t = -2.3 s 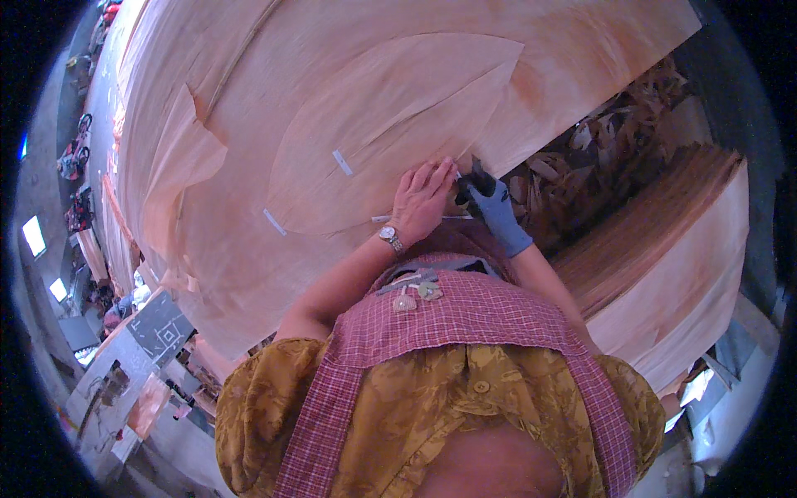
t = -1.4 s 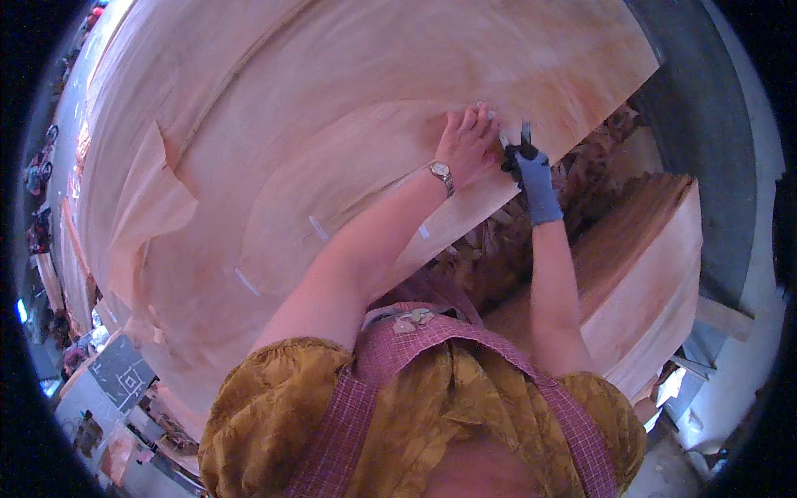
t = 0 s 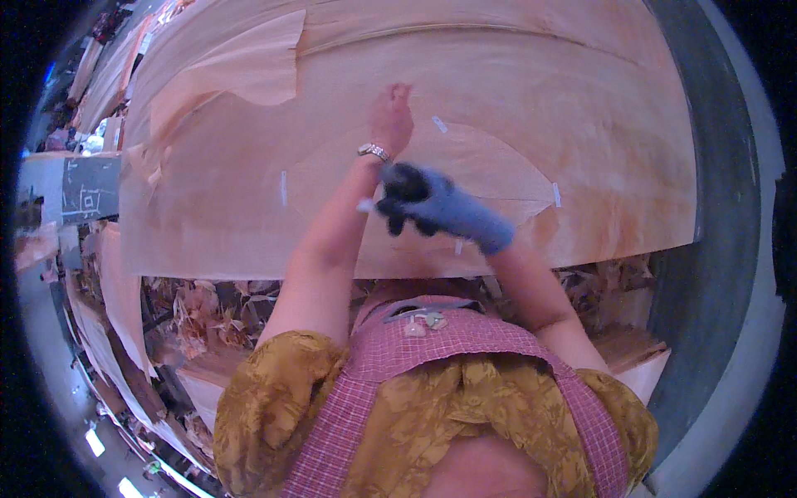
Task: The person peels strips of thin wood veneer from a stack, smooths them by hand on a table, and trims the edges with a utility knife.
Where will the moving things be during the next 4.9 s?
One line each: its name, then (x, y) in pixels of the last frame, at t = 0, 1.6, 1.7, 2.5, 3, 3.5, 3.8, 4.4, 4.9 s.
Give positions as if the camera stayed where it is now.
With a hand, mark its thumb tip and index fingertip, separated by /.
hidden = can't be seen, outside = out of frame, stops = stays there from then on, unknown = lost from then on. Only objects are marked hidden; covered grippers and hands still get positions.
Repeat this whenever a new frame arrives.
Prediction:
utility knife: (394, 177) (611, 194) (609, 188) (577, 194) (523, 177) (422, 7) (561, 29) (528, 81) (558, 71)
large veneer sheet: (417, 112) (400, 136) (401, 138) (438, 152) (388, 159) stops
wide veneer strip: (224, 75) (224, 75) (224, 75) (224, 75) (326, 171) (317, 72) (378, 33) (407, 29) (384, 37)
thin bamboo stick: (411, 30) (411, 30) (411, 30) (417, 206) (367, 228) stops
left hand: (401, 106)/(409, 89) (332, 219)/(300, 203) (326, 211)/(294, 198) (328, 237)/(326, 224) (299, 213)/(300, 212) (190, 145)/(190, 140) (272, 100)/(261, 100) (287, 149)/(269, 149) (274, 133)/(250, 128)
right hand: (382, 204)/(378, 188) (613, 206)/(621, 194) (610, 197)/(618, 185) (582, 203)/(579, 183) (521, 176)/(529, 146) (441, 11)/(437, 7) (565, 37)/(567, 33) (534, 85)/(533, 75) (558, 72)/(562, 63)

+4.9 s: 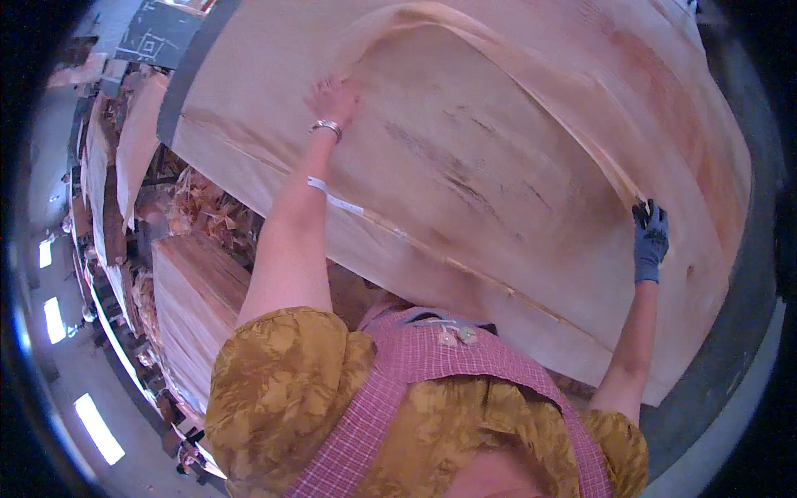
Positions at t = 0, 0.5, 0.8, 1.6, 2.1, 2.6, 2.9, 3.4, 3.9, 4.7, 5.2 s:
utility knife: (640, 207) (446, 99) (426, 98) (432, 103) (456, 92) (437, 44) (490, 51) (562, 72) (600, 131) (603, 161) (505, 189)
wide veneer strip: (511, 60) (481, 41) (450, 27) (462, 37) (441, 34) (413, 39) (429, 73) (456, 78) (436, 57) (477, 74) (499, 106)
narrow veneer patch: hidden hidden hidden hidden hidden hidden hidden hidden (617, 99) (610, 140) (485, 159)
left hand: (355, 94)/(334, 76) (376, 122)/(375, 120) (371, 112)/(364, 103) (398, 112)/(403, 120) (350, 85)/(360, 94) (384, 65)/(383, 39) (439, 80)/(442, 65) (441, 96)/(435, 92) (291, 9)/(295, 14) (398, 17)/(403, 18) (483, 176)/(479, 183)
right hand: (640, 209)/(648, 203) (431, 110)/(434, 108) (409, 113)/(407, 112) (417, 116)/(413, 114) (431, 99)/(448, 89) (416, 62)/(413, 54) (474, 43)/(467, 40) (553, 58)/(544, 51) (596, 118)/(593, 115) (596, 150)/(590, 145) (491, 205)/(488, 203)

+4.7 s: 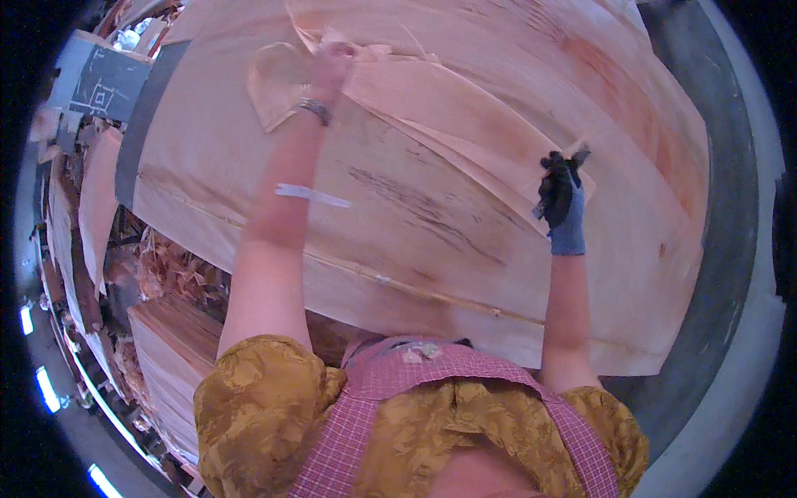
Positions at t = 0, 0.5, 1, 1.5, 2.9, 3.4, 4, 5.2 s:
utility knife: (569, 171) (481, 219) (476, 240) (503, 220) (496, 211) (475, 224) (480, 230) (397, 288)
wide veneer strip: (436, 106) (489, 137) stops
thin veneer sliver: hidden hidden (433, 240) (250, 186) (242, 190) stops
narrow veneer patch: (573, 149) (457, 194) (474, 236) (494, 237) (466, 205) (464, 225) (464, 226) (475, 233)
left hand: (349, 53)/(353, 53) (458, 212)/(453, 218) (438, 249)/(436, 256) (229, 198)/(198, 195) (435, 257)/(431, 217) (455, 271)/(454, 228) (460, 273)/(463, 231) (460, 226)/(449, 197)
right hand: (561, 161)/(554, 157) (470, 238)/(465, 235) (465, 256)/(463, 255) (493, 233)/(487, 230) (490, 227)/(483, 225) (477, 242)/(474, 239) (496, 236)/(500, 231) (376, 336)/(368, 298)

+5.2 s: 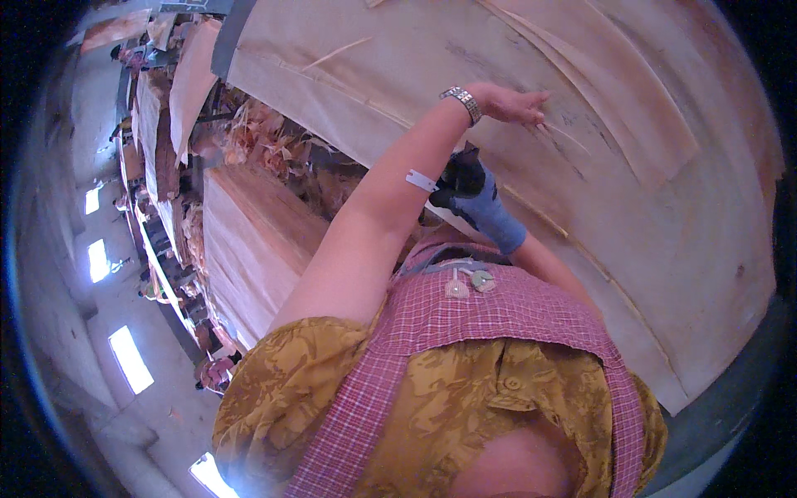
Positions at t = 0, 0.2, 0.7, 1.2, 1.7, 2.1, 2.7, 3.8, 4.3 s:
utility knife: (467, 156) (461, 168) (589, 170) (576, 140) (575, 139) (580, 182) (607, 131) (568, 69) (531, 87)
wide veneer strip: (598, 62) (598, 62) (598, 62) (598, 62) (598, 62) (598, 62) (598, 62) (547, 11) (520, 20)
white tape strip: hidden (437, 216) (545, 156) (547, 131) (542, 129) (552, 146) (548, 138) (548, 114) (548, 114)
short white tape piece: hidden hidden hidden hidden hidden hidden (569, 116) (547, 131) (547, 131)
left hand: (549, 120)/(545, 97) (543, 130)/(544, 101) (531, 160)/(542, 117) (531, 143)/(542, 109) (532, 153)/(549, 124) (530, 179)/(559, 150) (534, 168)/(557, 127) (491, 110)/(489, 82) (473, 22)/(509, 28)
right hand: (430, 198)/(434, 158) (443, 203)/(440, 179) (563, 189)/(558, 183) (557, 146)/(552, 150) (556, 147)/(550, 149) (568, 189)/(570, 189) (585, 145)/(582, 141) (561, 68)/(582, 57) (543, 111)/(561, 101)

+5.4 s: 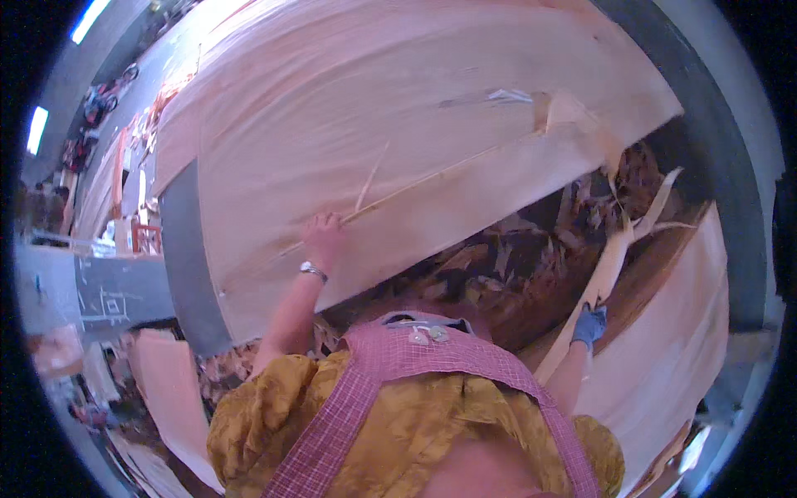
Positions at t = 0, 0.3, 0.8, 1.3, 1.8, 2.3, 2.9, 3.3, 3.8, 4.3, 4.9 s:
utility knife: (588, 310) (481, 303) (264, 340) (265, 380) (240, 358) (218, 337) (197, 311) (195, 312) (186, 323) stops
large veneer sheet: (392, 137) (392, 137) (392, 137) (392, 137) (392, 137) (392, 137) (392, 137) (392, 137) (387, 159) (388, 160) (364, 150)
wide veneer strip: (606, 268) (538, 297) (538, 297) hidden hidden hidden hidden hidden hidden hidden hidden
thin bamboo stick: (405, 189) (390, 216) (355, 258) (345, 304) (308, 300) (288, 250) (290, 229) (295, 220) (296, 244) stops
left hand: (342, 227)/(329, 209) (347, 244)/(343, 242) (376, 241)/(392, 223) (241, 235)/(247, 231) (214, 241)/(218, 241) (180, 224)/(181, 219) (151, 174)/(152, 176) (207, 141)/(207, 117) (209, 158)/(214, 137) (214, 122)/(212, 107) (210, 110)/(213, 114)
right hand: (593, 304)/(606, 309) (474, 307)/(482, 298) (258, 342)/(251, 330) (262, 379)/(263, 372) (240, 359)/(243, 355) (217, 333)/(221, 332) (198, 304)/(207, 305) (195, 303)/(200, 305) (188, 318)/(190, 315) (187, 323)/(189, 320) (190, 315)/(192, 314)

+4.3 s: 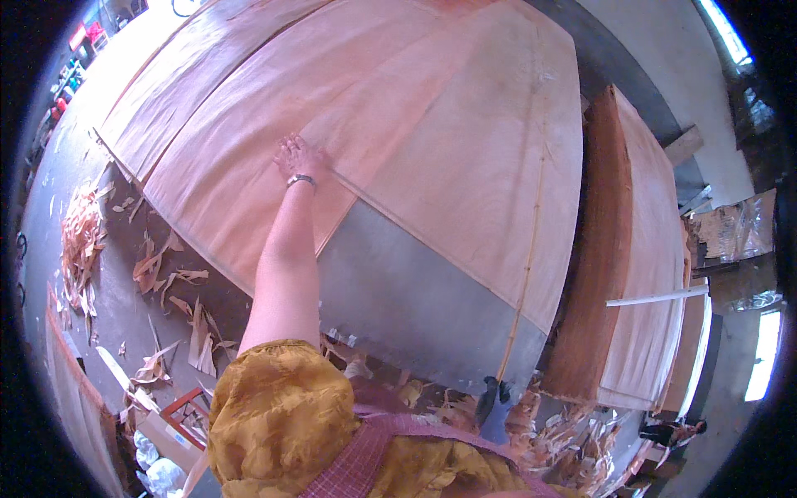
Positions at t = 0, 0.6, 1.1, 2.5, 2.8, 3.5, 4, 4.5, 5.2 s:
utility knife: (498, 390) (495, 383) (483, 396) (512, 385) (551, 385) (659, 409) (677, 392) (680, 385) (659, 391)
large veneer sheet: (467, 143) (456, 140) (442, 184) (524, 234) (539, 224) (613, 271) (633, 282) (638, 283) (630, 292)
thin bamboo stick: (538, 205) (533, 209) (521, 275) hidden hidden hidden hidden hidden hidden
left hand: (322, 150)/(293, 134) (297, 138)/(298, 145) (258, 214)/(259, 221) (583, 378)/(580, 365) (596, 333)/(601, 298) (687, 378)/(695, 360) (602, 363)/(600, 365) (614, 355)/(613, 351) (605, 371)/(600, 365)
right hand: (495, 384)/(490, 382) (487, 376)/(483, 376) (477, 390)/(472, 391) (505, 388)/(527, 376) (547, 382)/(542, 374) (654, 414)/(657, 403) (674, 393)/(673, 389) (679, 381)/(676, 384) (659, 389)/(657, 387)

